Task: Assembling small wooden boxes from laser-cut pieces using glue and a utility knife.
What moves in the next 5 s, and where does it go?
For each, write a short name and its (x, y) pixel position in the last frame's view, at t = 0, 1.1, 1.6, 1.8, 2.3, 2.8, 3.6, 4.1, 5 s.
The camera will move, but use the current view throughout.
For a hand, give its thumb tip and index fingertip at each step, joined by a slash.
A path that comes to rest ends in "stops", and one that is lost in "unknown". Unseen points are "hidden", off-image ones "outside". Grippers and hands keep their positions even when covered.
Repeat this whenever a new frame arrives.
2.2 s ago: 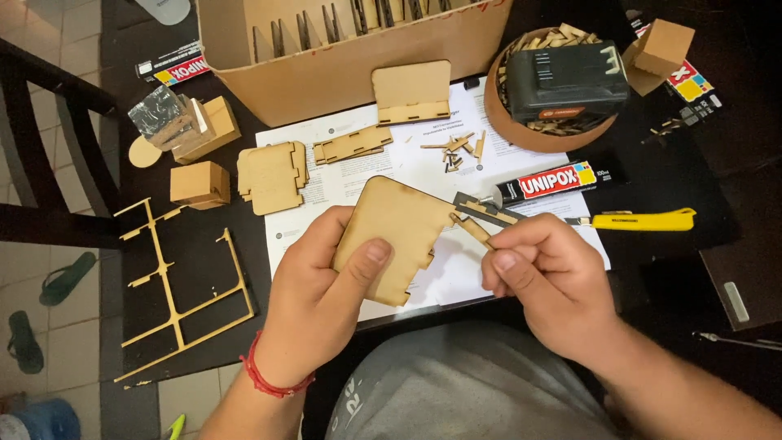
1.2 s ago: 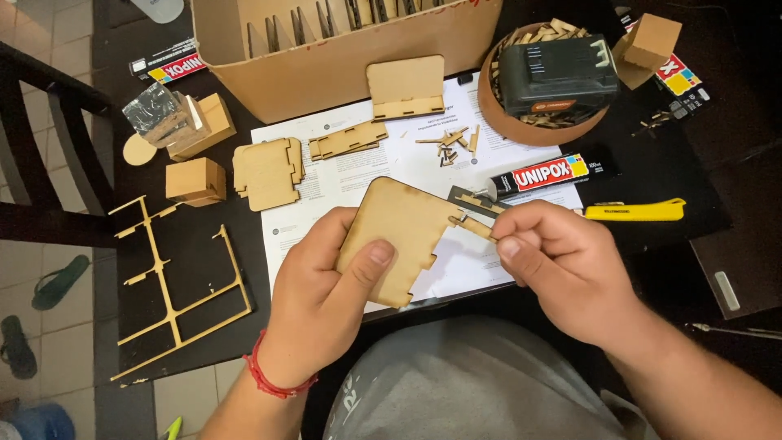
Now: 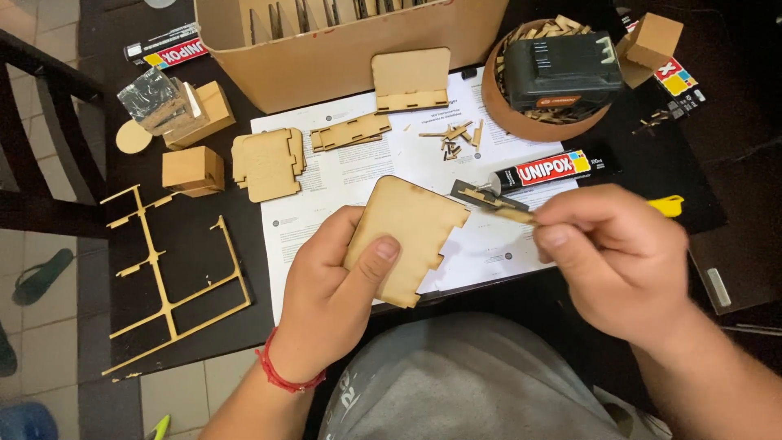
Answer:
rounded wooden panel with tabbed edge: (406, 238) (413, 248) (413, 246) (414, 247) (416, 250) (419, 254) (417, 258) (413, 254) (419, 262)
notched wooden offcut stick: (516, 215) (524, 213) (526, 217) (505, 232) (511, 243) (510, 248) (506, 244) (513, 245) (538, 217)
left hand: (387, 241)/(391, 235) (394, 255)/(393, 234) (394, 250)/(397, 237) (397, 251)/(399, 234) (398, 254)/(399, 238) (402, 262)/(398, 245) (398, 265)/(395, 250) (395, 254)/(399, 237) (399, 263)/(404, 253)
right hand: (548, 227)/(544, 219) (558, 225)/(550, 216) (563, 229)/(556, 222) (536, 246)/(532, 240) (548, 256)/(538, 245) (544, 259)/(534, 258) (538, 253)/(527, 253) (548, 259)/(544, 248) (570, 233)/(567, 220)

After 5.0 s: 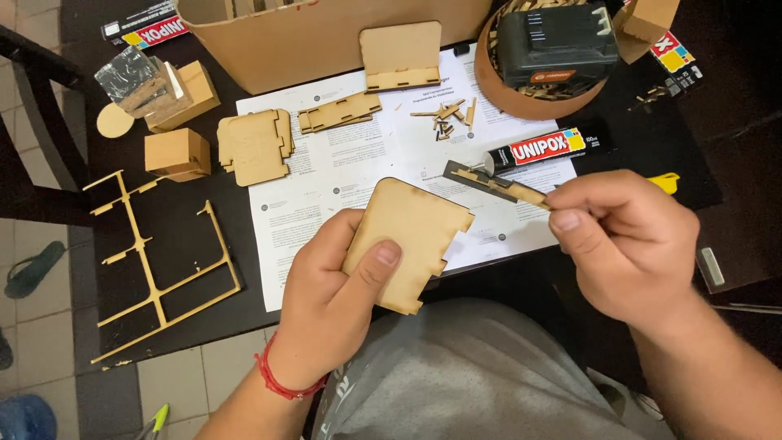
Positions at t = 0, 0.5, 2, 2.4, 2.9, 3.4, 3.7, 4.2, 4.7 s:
rounded wooden panel with tabbed edge: (408, 243) (392, 238) (391, 240) (385, 242) (390, 247) (390, 247) (388, 251) (401, 240) (404, 228)
notched wooden offcut stick: (530, 196) (471, 258) (469, 258) (469, 258) (473, 273) (474, 261) (476, 268) (466, 274) (489, 259)
right hand: (562, 212)/(560, 199) (503, 270)/(499, 261) (495, 263)/(482, 265) (490, 264)/(477, 266) (498, 281)/(489, 299) (498, 268)/(484, 277) (497, 274)/(485, 281) (483, 285)/(459, 285) (505, 250)/(460, 243)

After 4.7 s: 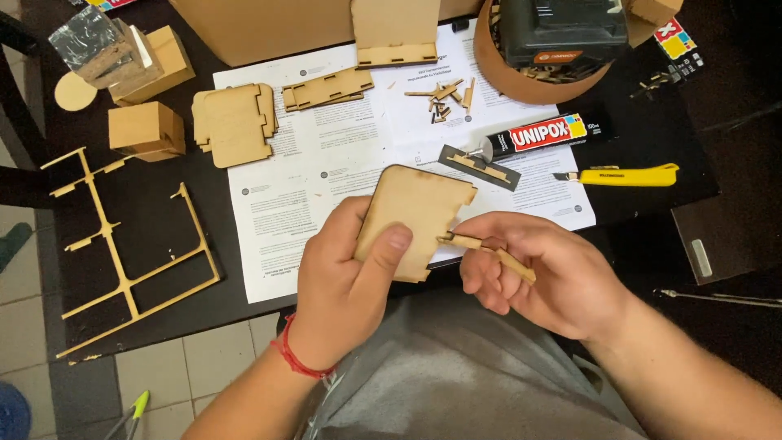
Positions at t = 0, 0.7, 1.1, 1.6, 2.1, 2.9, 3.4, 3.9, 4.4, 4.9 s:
rounded wooden panel with tabbed edge: (412, 221) (346, 225) (362, 218) (348, 190) (354, 151) stops
notched wooden offcut stick: (489, 251) (640, 117) (638, 85) (641, 99) stops
left hand: (398, 230)/(395, 214) (339, 228)/(329, 213) (341, 216)/(351, 207) (322, 194)/(334, 183) (320, 129)/(342, 128) (455, 114)/(477, 82) (479, 91)/(496, 73) (458, 86)/(467, 80) (63, 251)/(63, 251) (167, 342)/(132, 309)
right hand: (506, 241)/(459, 233) (661, 130)/(647, 119) (655, 93)/(650, 89) (630, 131)/(622, 124) (530, 223)/(520, 216) (505, 230)/(492, 226) (505, 233)/(501, 226) (501, 235)/(498, 227) (499, 241)/(491, 230) (297, 318)/(278, 300)

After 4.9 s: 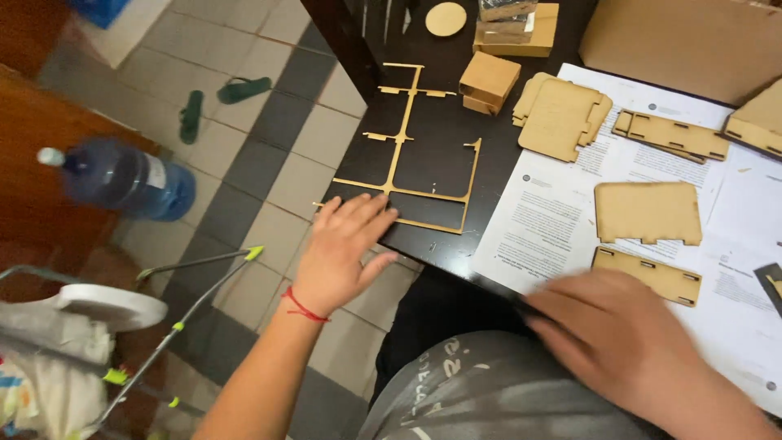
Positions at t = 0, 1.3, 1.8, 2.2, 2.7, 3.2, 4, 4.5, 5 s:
leftover laser-cut wooden frame: (403, 159) (406, 175) (410, 170) (407, 157) stops
thin wooden stick: hidden (466, 178) (464, 205) (604, 261) (711, 370) outside outside outside outside
left hand: (397, 255)/(394, 214) (416, 256)/(393, 224) (409, 230)/(410, 205) (406, 230)/(407, 205) (708, 362)/(711, 360) outside outside outside outside
right hand: (533, 324)/(527, 297) (457, 208)/(439, 208) (468, 217)/(473, 239) (618, 252)/(556, 219) (718, 382)/(675, 252) outside outside outside outside

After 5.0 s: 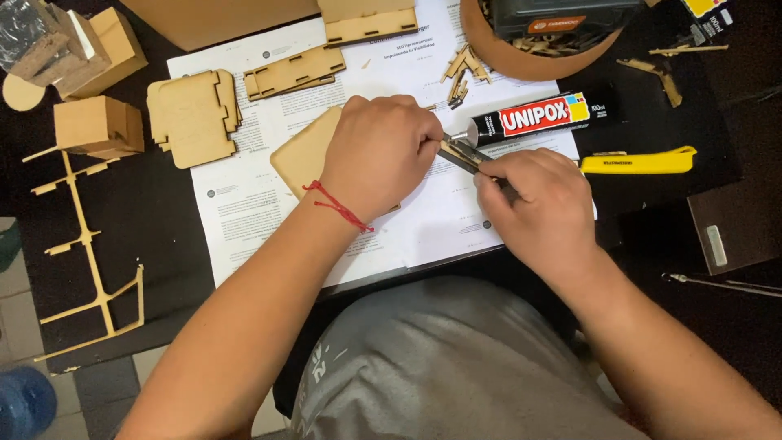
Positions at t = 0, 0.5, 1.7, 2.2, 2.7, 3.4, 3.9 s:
rounded wooden panel with tabbed edge: (309, 155) (309, 155) (309, 155) (309, 155) (309, 155) (327, 146) (285, 118)
slotted rectangular wooden strip: (354, 212) (354, 212) (354, 196) (357, 179) (357, 216) (342, 234) (342, 234)
thin wooden stick: (470, 161) (472, 156) (493, 104) (530, 46) (517, 51) (494, 99) (476, 130)
left hand: (426, 143)/(433, 144) (391, 144)/(396, 138) (350, 224)/(335, 188) (350, 212)/(342, 162) (352, 253)/(348, 195) (314, 175)/(289, 137) (254, 116)/(264, 137)
right hand: (486, 173)/(480, 168) (493, 171)/(485, 163) (511, 123)/(518, 121) (548, 79)/(550, 59) (544, 88)/(545, 77) (515, 126)/(521, 113) (501, 158)/(505, 143)

